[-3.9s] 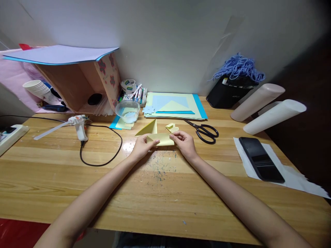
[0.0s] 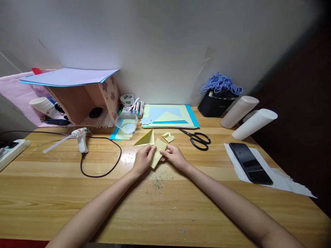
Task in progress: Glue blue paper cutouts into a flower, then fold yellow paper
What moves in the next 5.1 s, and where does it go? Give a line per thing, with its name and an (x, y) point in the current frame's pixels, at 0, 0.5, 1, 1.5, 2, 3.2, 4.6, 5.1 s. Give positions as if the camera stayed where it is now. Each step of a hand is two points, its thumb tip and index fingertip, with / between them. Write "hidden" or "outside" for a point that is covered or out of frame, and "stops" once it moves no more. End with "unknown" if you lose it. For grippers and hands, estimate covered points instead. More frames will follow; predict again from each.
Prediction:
right hand: (160, 151)/(160, 151) (163, 146)/(163, 150) (163, 146)/(167, 151) (164, 146)/(167, 152) (158, 155)/(160, 158) (161, 152)/(162, 155) (167, 143)/(169, 146) (163, 149)/(166, 151)

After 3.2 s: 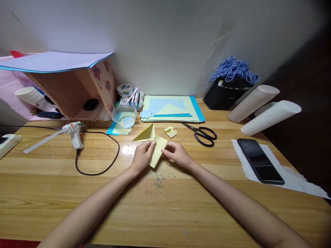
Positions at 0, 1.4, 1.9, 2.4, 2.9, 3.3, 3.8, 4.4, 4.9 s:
rectangular folded yellow paper sheet: (158, 151) (159, 152) (159, 151) (158, 143) stops
left hand: (155, 143)/(151, 152) (157, 144)/(153, 153) (157, 144)/(156, 150) (163, 149)/(161, 149) (160, 147)/(159, 151) (161, 146)/(160, 149) (162, 148)/(160, 149) (161, 147)/(161, 149) (162, 146)/(162, 153)
right hand: (162, 150)/(162, 152) (169, 140)/(171, 142) (164, 146)/(168, 148) (167, 143)/(168, 145) stops

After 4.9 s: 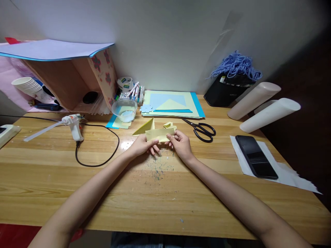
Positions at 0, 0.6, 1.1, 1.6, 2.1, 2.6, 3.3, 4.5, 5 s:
left hand: (161, 140)/(161, 146) (163, 144)/(162, 142) (159, 145)/(159, 143) (159, 141)/(157, 145) (152, 138)/(148, 141) (157, 138)/(155, 143) (161, 142)/(161, 151) (155, 140)/(152, 151) (148, 131)/(147, 143)
right hand: (168, 135)/(168, 137) (166, 136)/(168, 138) (166, 137)/(168, 139) (168, 134)/(169, 135) (170, 133)/(171, 135) (169, 133)/(170, 135) (162, 144)/(162, 147) (173, 130)/(169, 131) (163, 146)/(162, 143)

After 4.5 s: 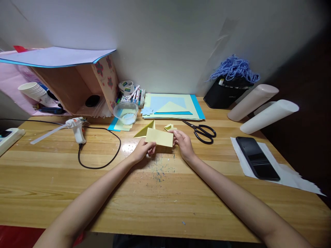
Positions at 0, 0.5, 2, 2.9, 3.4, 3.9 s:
rectangular folded yellow paper sheet: (159, 138) (157, 142) (157, 146) (156, 139) (157, 140) (161, 138)
left hand: (157, 142)/(153, 153) (150, 133)/(149, 145) (157, 140)/(155, 147) (157, 138)/(156, 134) (158, 141)/(158, 137) (154, 137)/(162, 138)
right hand: (174, 132)/(170, 133) (164, 148)/(163, 145) (162, 154)/(169, 153) (171, 138)/(169, 133) (163, 147)/(163, 144) (166, 140)/(168, 139)

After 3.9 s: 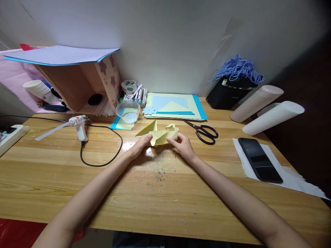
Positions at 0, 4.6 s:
left hand: (156, 136)/(163, 137) (178, 147)/(181, 136)

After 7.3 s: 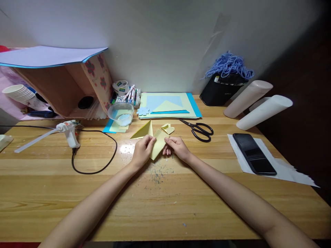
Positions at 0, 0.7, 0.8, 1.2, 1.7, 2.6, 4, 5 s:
rectangular folded yellow paper sheet: (159, 144) (159, 144) (159, 144) (160, 140) (160, 138) (158, 137) (158, 133) (158, 139)
left hand: (155, 139)/(155, 145) (156, 139)/(155, 145) (155, 139)/(155, 145) (156, 139)/(154, 146) (157, 140)/(153, 147) (156, 140)/(152, 149) (157, 140)/(154, 148) (161, 146)/(160, 144)
right hand: (165, 138)/(165, 148) (167, 135)/(166, 146) (168, 135)/(166, 146) (162, 141)/(163, 145) (160, 143)/(162, 150) (162, 141)/(165, 150) (160, 145)/(165, 151) (162, 144)/(163, 143)

